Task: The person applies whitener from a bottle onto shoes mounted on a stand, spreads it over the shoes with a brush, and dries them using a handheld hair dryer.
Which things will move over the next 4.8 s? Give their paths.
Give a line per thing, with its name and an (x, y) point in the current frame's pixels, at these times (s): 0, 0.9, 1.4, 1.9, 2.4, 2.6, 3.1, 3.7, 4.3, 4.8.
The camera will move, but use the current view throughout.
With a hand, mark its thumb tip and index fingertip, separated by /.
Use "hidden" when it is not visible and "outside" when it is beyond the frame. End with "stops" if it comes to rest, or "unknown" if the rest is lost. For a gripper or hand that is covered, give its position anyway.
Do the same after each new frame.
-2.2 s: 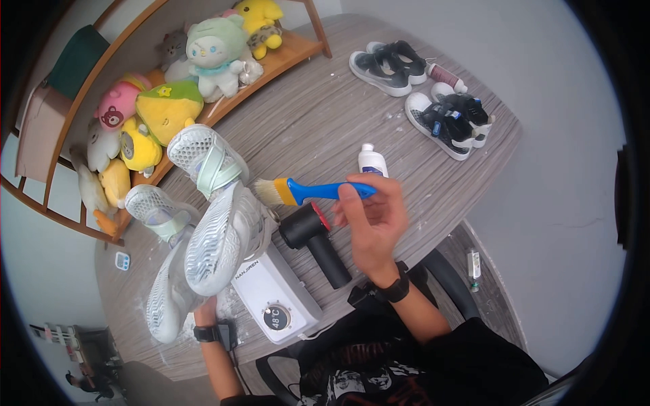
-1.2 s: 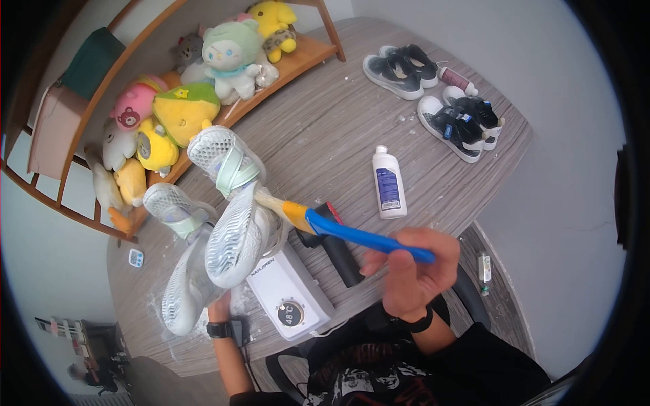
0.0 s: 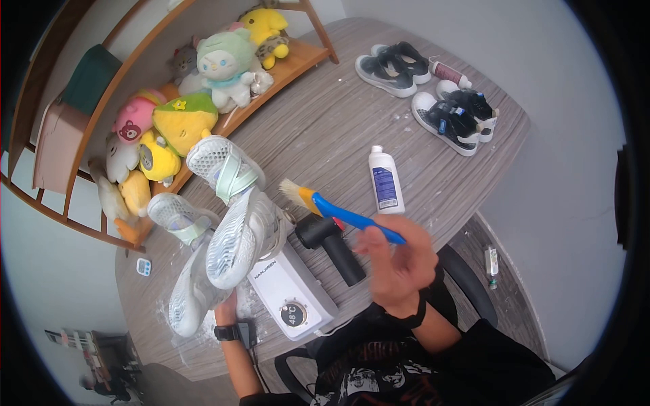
blue-handled paintbrush: (336, 212) (337, 289) (356, 242) (329, 237) (330, 292) (330, 322) (318, 274) (318, 312) (293, 359) (294, 306)
right hand: (368, 233)/(378, 221) (415, 316)/(424, 282) (413, 253)/(435, 234) (367, 253)/(381, 239) (384, 306)/(411, 284) (400, 333)/(421, 311) (329, 295)/(363, 286) (325, 347)/(350, 329) (317, 403)/(348, 379) (312, 368)/(310, 351)

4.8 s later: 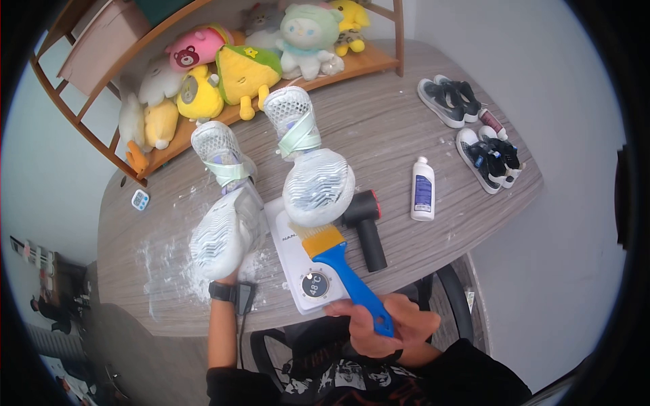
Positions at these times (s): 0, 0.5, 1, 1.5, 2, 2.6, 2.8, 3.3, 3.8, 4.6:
blue-handled paintbrush: (342, 270) (369, 311) (297, 272) (281, 269) (309, 305) (273, 276) (267, 247) (287, 293) (263, 265) (269, 279)
left hand: (250, 235)/(249, 223) (254, 226)/(254, 212) (244, 211)/(247, 194) (237, 209)/(243, 197) stops
right hand: (341, 339)/(349, 318) (368, 390)/(383, 352) (314, 312)/(305, 318) (296, 303)/(292, 309) (324, 351)/(334, 378) (285, 306)/(289, 315) (268, 265)/(271, 269) (303, 337)/(317, 364) (268, 290)/(274, 295) (282, 315)/(290, 342)

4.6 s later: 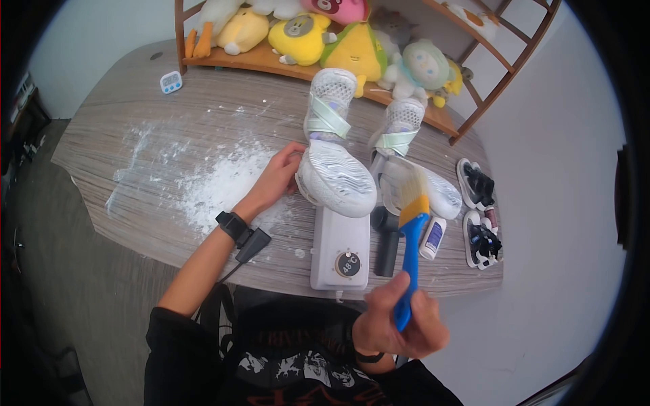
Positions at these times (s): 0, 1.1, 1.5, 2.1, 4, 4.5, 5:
blue-handled paintbrush: (412, 239) (448, 239) (424, 243) (443, 250) stops
black hair dryer with red rim: (387, 227) (387, 227) (387, 227) (387, 227) (417, 265) (403, 257) (395, 253)
left hand: (301, 159)/(310, 153) (299, 162)/(308, 153) (307, 160)/(316, 151) (304, 161)/(313, 153) (303, 159)/(312, 152) (306, 162)/(314, 149) (283, 181)/(289, 169)
right hand: (392, 276)/(417, 297) (445, 255)/(457, 253) (426, 263)/(432, 255) (399, 263)/(411, 261) (382, 266)/(378, 262) (374, 264)/(375, 254) (372, 265)/(376, 244)

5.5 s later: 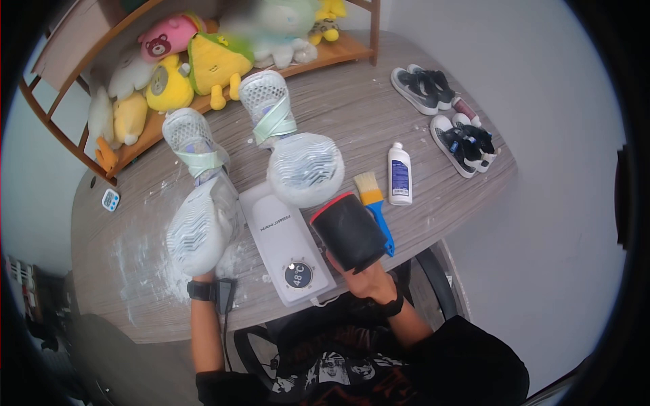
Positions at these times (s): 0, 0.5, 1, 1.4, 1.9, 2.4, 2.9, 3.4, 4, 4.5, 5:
black hair dryer with red rim: (348, 234) (381, 226) (370, 173) (368, 160) (360, 156) (356, 158) (347, 161) (355, 170) (366, 184) (366, 246) (321, 266)
left hand: (217, 227)/(216, 214) (216, 233)/(213, 219) (214, 234)/(210, 221) (214, 229)/(210, 217) (206, 228)/(204, 217) (205, 230)/(200, 218) (203, 226)/(201, 216) (210, 228)/(205, 215) (211, 226)/(208, 214) (216, 219)/(214, 206) (216, 211)/(218, 195)
right hand: (330, 259)/(321, 234) (342, 239)/(335, 228) (356, 199)/(351, 179) (366, 181)/(353, 187) (365, 169)/(353, 187) (360, 169)/(349, 188) (351, 173)/(337, 187) (353, 183)/(344, 199) (351, 201)/(340, 208) (339, 268)/(328, 245) (297, 296)/(287, 261)

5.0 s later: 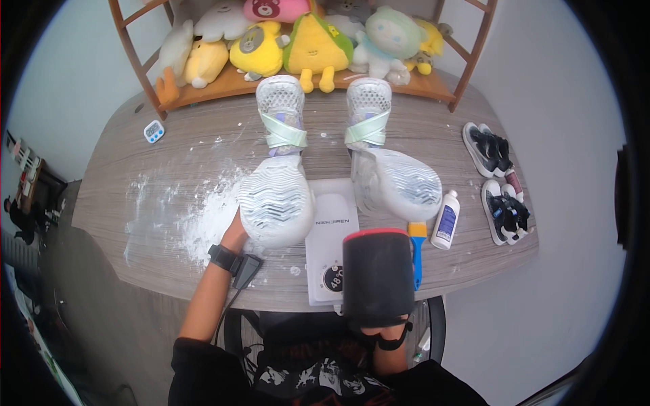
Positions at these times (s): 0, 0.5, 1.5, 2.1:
black hair dryer with red rim: (378, 277) (349, 247) (346, 232) (342, 236)
right hand: (340, 298)/(350, 263) (329, 271)/(360, 246) (345, 259)/(368, 233) (346, 260)/(367, 236)

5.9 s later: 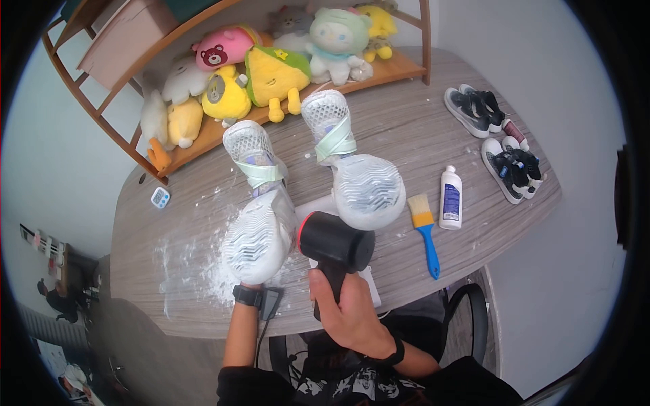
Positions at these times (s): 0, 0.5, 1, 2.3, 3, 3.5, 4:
black hair dryer with red rim: (335, 248) (338, 247) (332, 269) (299, 313) (299, 317) (297, 319) (292, 308)
right hand: (314, 277)/(317, 288) (308, 277)/(317, 280) (312, 289)/(299, 298) (269, 334)/(271, 299) (271, 324)/(266, 315) (274, 327)/(260, 323) (276, 340)/(267, 328)

